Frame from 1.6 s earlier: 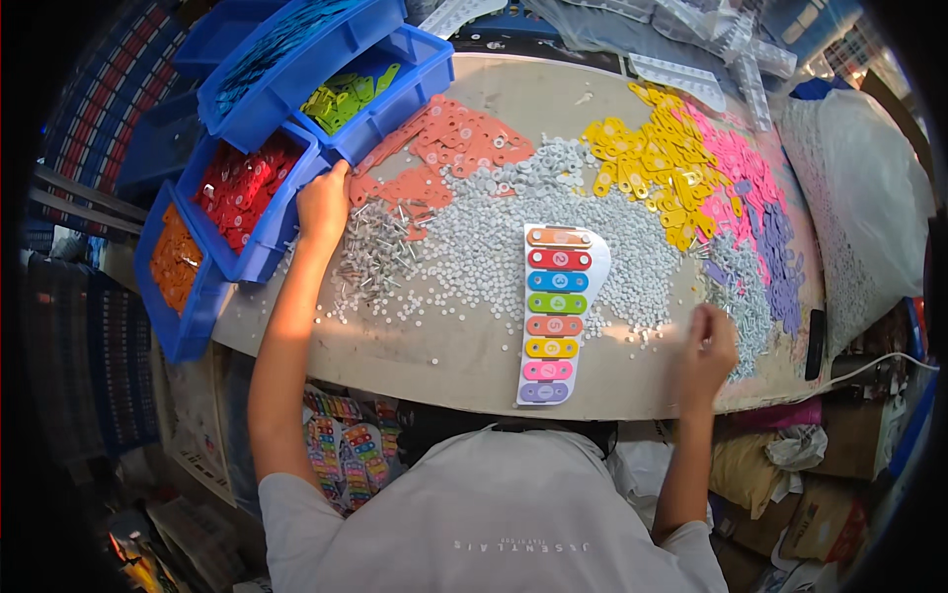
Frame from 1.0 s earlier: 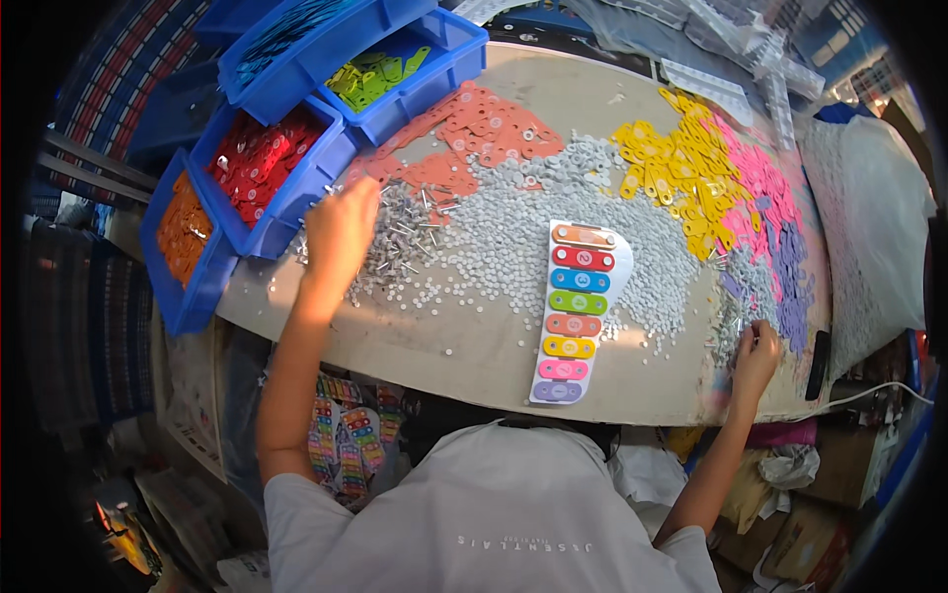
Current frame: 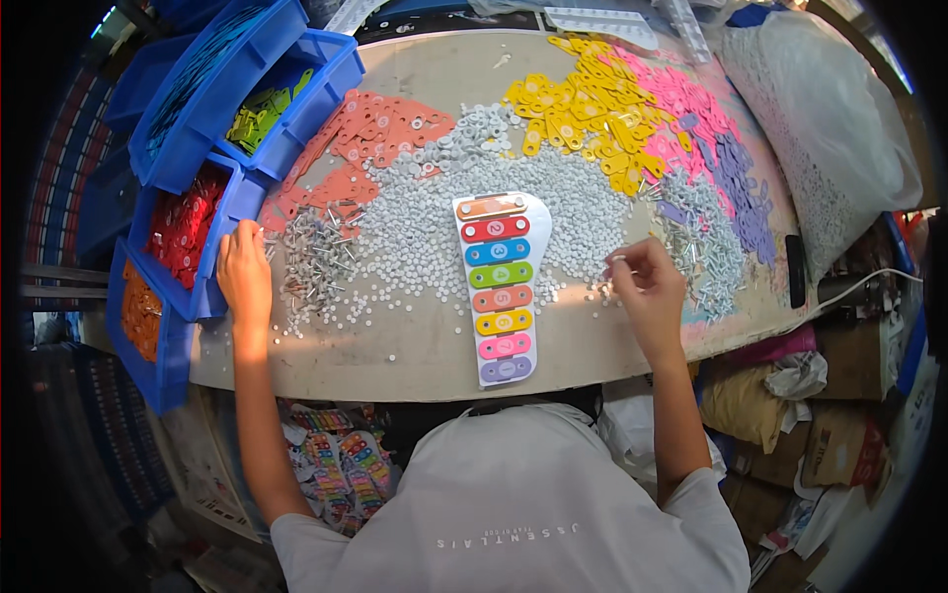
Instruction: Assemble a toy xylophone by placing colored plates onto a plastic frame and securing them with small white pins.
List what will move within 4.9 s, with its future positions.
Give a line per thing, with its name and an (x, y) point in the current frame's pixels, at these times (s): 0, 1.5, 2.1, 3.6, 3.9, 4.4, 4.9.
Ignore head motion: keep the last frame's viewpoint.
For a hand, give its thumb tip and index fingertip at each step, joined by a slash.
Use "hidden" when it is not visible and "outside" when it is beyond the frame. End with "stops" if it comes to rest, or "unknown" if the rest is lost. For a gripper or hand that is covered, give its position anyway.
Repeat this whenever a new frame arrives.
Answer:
small white pin: (261, 230) hidden hidden (474, 255) stops
small white pin: (610, 259) hidden hidden (519, 248) stops
small white pin: hidden hidden hidden (272, 243) (421, 277) (477, 274) hidden
small white pin: hidden hidden hidden (696, 258) (570, 268) (528, 268) hidden
left hand: (260, 231)/(254, 233) (492, 247)/(471, 227) (490, 249)/(467, 227) (276, 246)/(271, 247) (415, 278)/(418, 275) (479, 279)/(475, 264) (493, 272)/(483, 256)
right hand: (618, 260)/(623, 260) (527, 248)/(544, 206) (535, 241)/(550, 201) (705, 264)/(709, 260) (576, 275)/(581, 266) (534, 268)/(547, 267) (526, 268)/(535, 276)

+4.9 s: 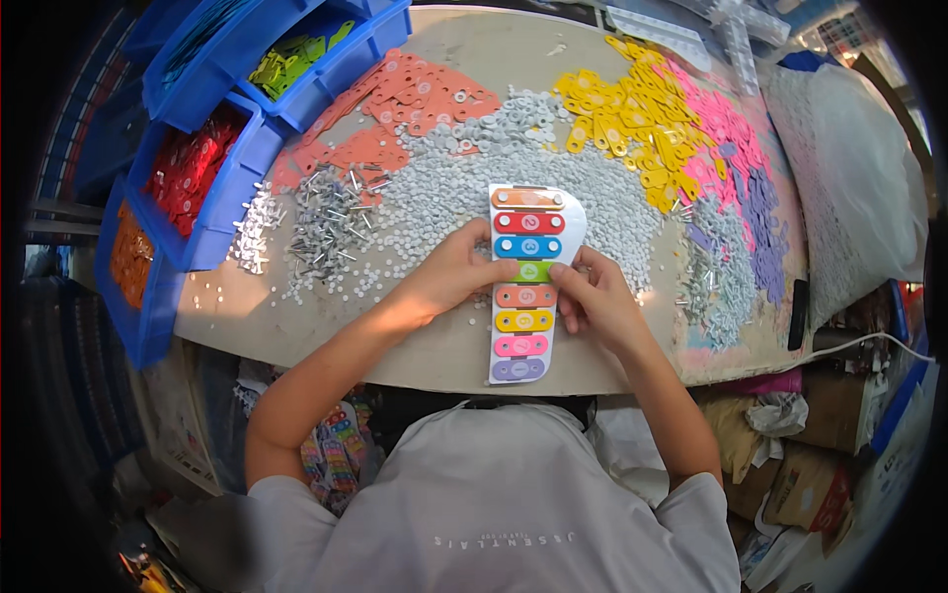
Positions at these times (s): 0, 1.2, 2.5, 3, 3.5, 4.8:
left hand: (519, 265)/(509, 246) (272, 217)/(268, 213) (490, 300)/(496, 293) (500, 296)/(503, 294) (503, 287)/(481, 268) (517, 292)/(502, 260)
right hand: (552, 267)/(558, 276) (712, 292)/(715, 288) (733, 308)/(733, 302) (735, 308)/(735, 301) (593, 300)/(597, 296) (531, 291)/(551, 310)

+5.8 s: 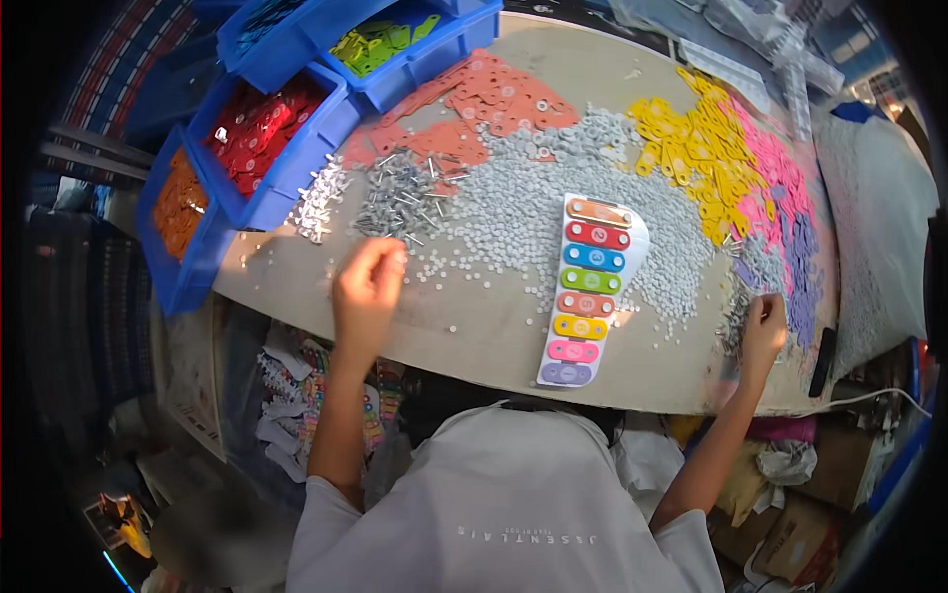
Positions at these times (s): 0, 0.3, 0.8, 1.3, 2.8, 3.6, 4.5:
small white pin: hidden hidden hidden (541, 313) hidden (560, 323) (560, 323)
small white pin: hidden hidden (622, 306) (597, 326) hidden (596, 329) (596, 329)
left hand: (396, 253)/(397, 251) (320, 202)/(316, 197) (407, 234)/(400, 231) (532, 315)/(529, 311) (551, 326)/(542, 286) (321, 207)/(318, 199) (491, 309)/(490, 307)
right hand: (758, 299)/(761, 303) (748, 303)/(749, 302) (622, 321)/(636, 315) (590, 338)/(603, 334) (583, 330)/(589, 329) (768, 289)/(770, 287) (605, 358)/(602, 349)

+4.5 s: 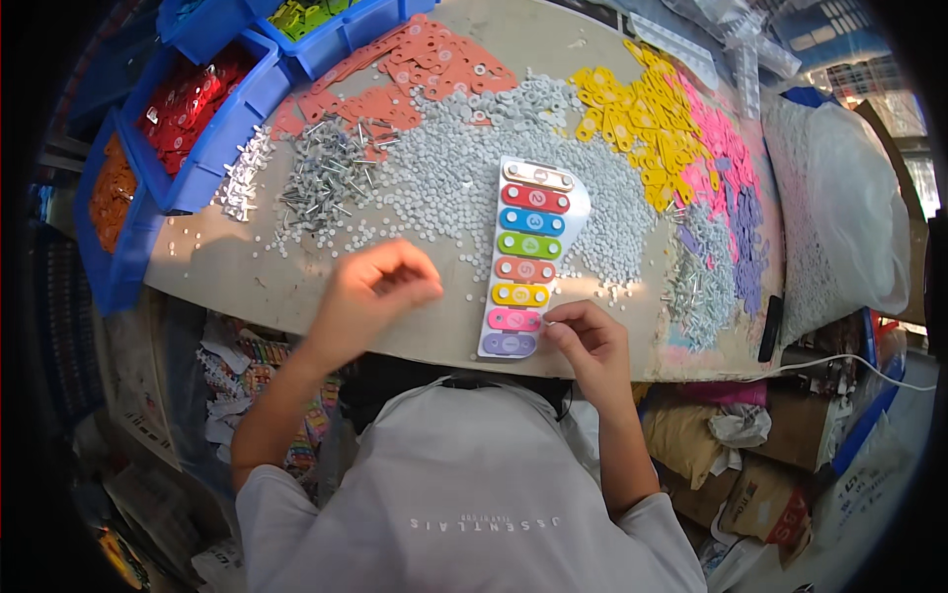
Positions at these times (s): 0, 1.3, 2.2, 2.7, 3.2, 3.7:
small white pin: (440, 288) hidden (500, 318) stops
small white pin: hidden hidden hidden hidden (669, 309) (530, 342)
left hand: (430, 280)/(428, 278) (501, 322)/(495, 284) (290, 239)/(292, 239) (245, 194)/(241, 189) (358, 261)/(357, 263) (456, 324)/(467, 320)
right hand: (552, 328)/(548, 318) (516, 321)/(521, 330) (708, 319)/(710, 323) (701, 312)/(703, 315) (683, 313)/(677, 311) (536, 350)/(543, 344)

